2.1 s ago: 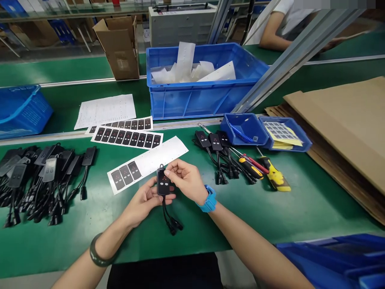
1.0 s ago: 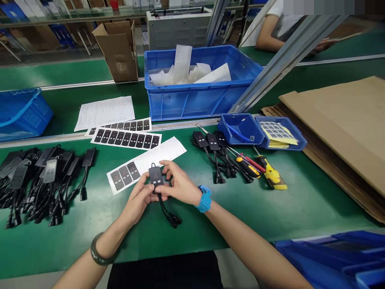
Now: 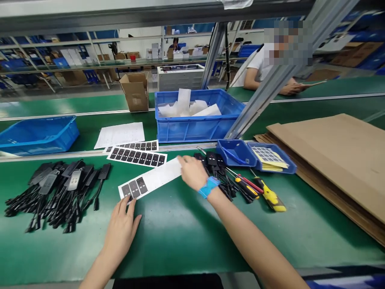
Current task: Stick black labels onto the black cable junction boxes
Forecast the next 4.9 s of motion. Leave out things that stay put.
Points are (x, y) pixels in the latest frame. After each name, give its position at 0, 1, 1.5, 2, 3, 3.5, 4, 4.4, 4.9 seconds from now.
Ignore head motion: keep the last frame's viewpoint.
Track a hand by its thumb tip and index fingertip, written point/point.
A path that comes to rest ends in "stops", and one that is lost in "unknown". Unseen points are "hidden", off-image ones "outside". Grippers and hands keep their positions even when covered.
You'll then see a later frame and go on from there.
black cable junction box: (175, 177) (199, 160) (199, 160) (199, 160) (199, 160) (199, 160) (199, 160) (199, 160) hidden
black cable junction box: (104, 173) (104, 173) (106, 170) (135, 173) (170, 196) (170, 197) (161, 190) (161, 187) hidden
black label: (142, 185) (141, 184) (158, 174) (176, 179) (170, 192) (170, 193) (162, 187) (161, 185) hidden
left hand: (138, 212)/(136, 199) (138, 211)/(136, 199) (113, 178)/(109, 176) (143, 179)/(141, 172) (171, 206)/(174, 191) (172, 205)/(175, 190) (161, 192)/(161, 185) (161, 188)/(161, 183) (129, 195)/(127, 183)
right hand: (178, 167)/(173, 158) (141, 186)/(138, 176) (169, 170)/(164, 170) (182, 174)/(178, 175) (170, 186)/(167, 185) (172, 187)/(169, 180) (163, 198)/(160, 178) (161, 199)/(160, 177) (179, 168)/(172, 159)

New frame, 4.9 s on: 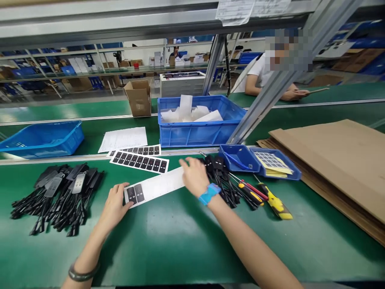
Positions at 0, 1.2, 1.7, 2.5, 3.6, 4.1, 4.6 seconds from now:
black cable junction box: (97, 180) hidden (168, 202) (170, 205) (160, 197) (174, 183) hidden
black label: (139, 193) (173, 185) (169, 200) (170, 204) (160, 194) (174, 181) hidden
right hand: (181, 173)/(175, 164) (179, 180)/(180, 182) (171, 191)/(173, 192) (171, 195)/(172, 195) (164, 203)/(158, 184) (177, 188)/(174, 169) (144, 186)/(141, 183)

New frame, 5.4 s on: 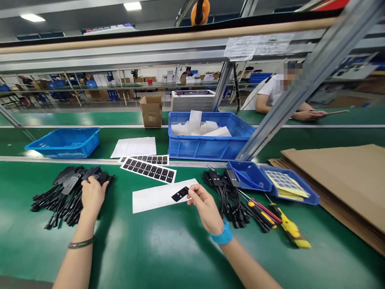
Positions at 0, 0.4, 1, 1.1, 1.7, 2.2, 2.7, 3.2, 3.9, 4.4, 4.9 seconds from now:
black cable junction box: (100, 180) (143, 184) (178, 212) (179, 213) (181, 214) (181, 215) (171, 210) (171, 206) hidden hidden hidden
white label backing sheet: (165, 196) (165, 196) (165, 196) (165, 196) (165, 196) (165, 196) (165, 196) (165, 196) (163, 197) (184, 127) hidden
black label: (180, 193) (182, 197) (181, 209) (181, 210) (182, 211) (181, 213) (172, 207) (171, 203) hidden hidden hidden
left hand: (106, 181)/(93, 179) (148, 187)/(147, 186) (181, 223)/(179, 206) (183, 224)/(179, 208) (182, 222)/(181, 209) (183, 223)/(182, 211) (170, 210)/(172, 206) (173, 207)/(171, 204) (187, 235)/(188, 226) (184, 238)/(190, 228) (183, 234)/(188, 225)
right hand: (188, 188)/(189, 193) (190, 191)/(190, 196) (183, 198)/(186, 203) (182, 199)/(185, 204) (182, 202)/(184, 206) (181, 204)/(183, 202) (171, 222)/(171, 196) (170, 217)/(169, 196) (172, 197)/(188, 181) (198, 127)/(195, 130) (165, 178)/(169, 170)

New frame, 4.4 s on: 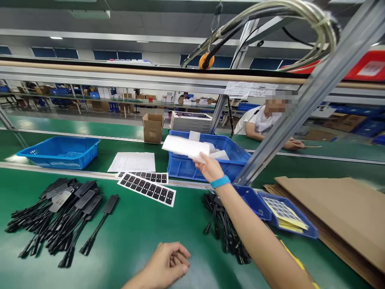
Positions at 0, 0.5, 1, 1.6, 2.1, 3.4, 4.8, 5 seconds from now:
white sheet of black labels: (147, 189) (146, 190) (147, 229) (150, 266) (152, 252) (156, 258) (156, 249) (156, 245)
left hand: (185, 275)/(190, 262) (182, 270)/(188, 258) (171, 242)/(174, 243) (178, 281)/(179, 282) (167, 260)/(166, 268) (135, 257)/(133, 266) (128, 244)/(118, 250) (128, 243)/(118, 249)
right hand: (200, 150)/(196, 152) (163, 199)/(167, 189) (186, 246)/(182, 248) (197, 273)/(194, 277) (196, 274)/(197, 277) (179, 262)/(180, 268) (190, 248)/(192, 253) (191, 245)/(193, 249)

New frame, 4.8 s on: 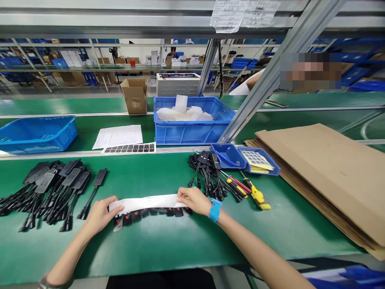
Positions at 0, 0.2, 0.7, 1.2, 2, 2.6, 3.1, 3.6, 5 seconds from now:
black cable junction box: (100, 177) (100, 177) (100, 177) (100, 177) (152, 182) (164, 191) (164, 192) (165, 192) (166, 177)
white sheet of black labels: (149, 203) (149, 201) (147, 200) (143, 174) (139, 165) stops
black label: hidden hidden (185, 191) (215, 157) (169, 175) (164, 195) (165, 198) (165, 198) (165, 177)
black label: hidden hidden (179, 194) (166, 161) (158, 152) stops
left hand: (124, 204)/(117, 209) (123, 204)/(116, 209) (114, 197)/(117, 191) (112, 184)/(113, 180) (158, 188)/(155, 180) (166, 204)/(166, 190) (167, 204)/(167, 192) (167, 203)/(168, 190) (155, 186)/(154, 178)
right hand: (177, 198)/(179, 201) (179, 196)/(180, 198) (193, 187)/(190, 186) (219, 161)/(220, 159) (178, 169)/(178, 172) (165, 182)/(168, 185) (165, 185)/(167, 187) (166, 185)/(167, 187) (167, 188)/(165, 169)

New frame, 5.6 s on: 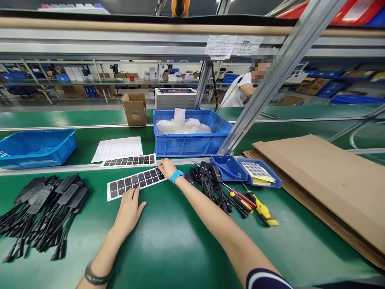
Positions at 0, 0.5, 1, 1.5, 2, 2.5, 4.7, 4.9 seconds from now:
black cable junction box: hidden (82, 195) (89, 192) (168, 203) (170, 208) (172, 211) hidden (188, 181)
black label: (177, 187) (191, 181) (191, 181) (191, 181) (191, 181) (191, 181) hidden hidden
black label: (160, 173) (207, 163) (189, 180) (182, 199) (176, 201) (175, 204) hidden hidden
right hand: (160, 165)/(159, 166) (213, 161)/(213, 163) (193, 179)/(193, 180) (179, 189)/(180, 193) (175, 195)/(178, 199) (172, 200)/(174, 204) unknown

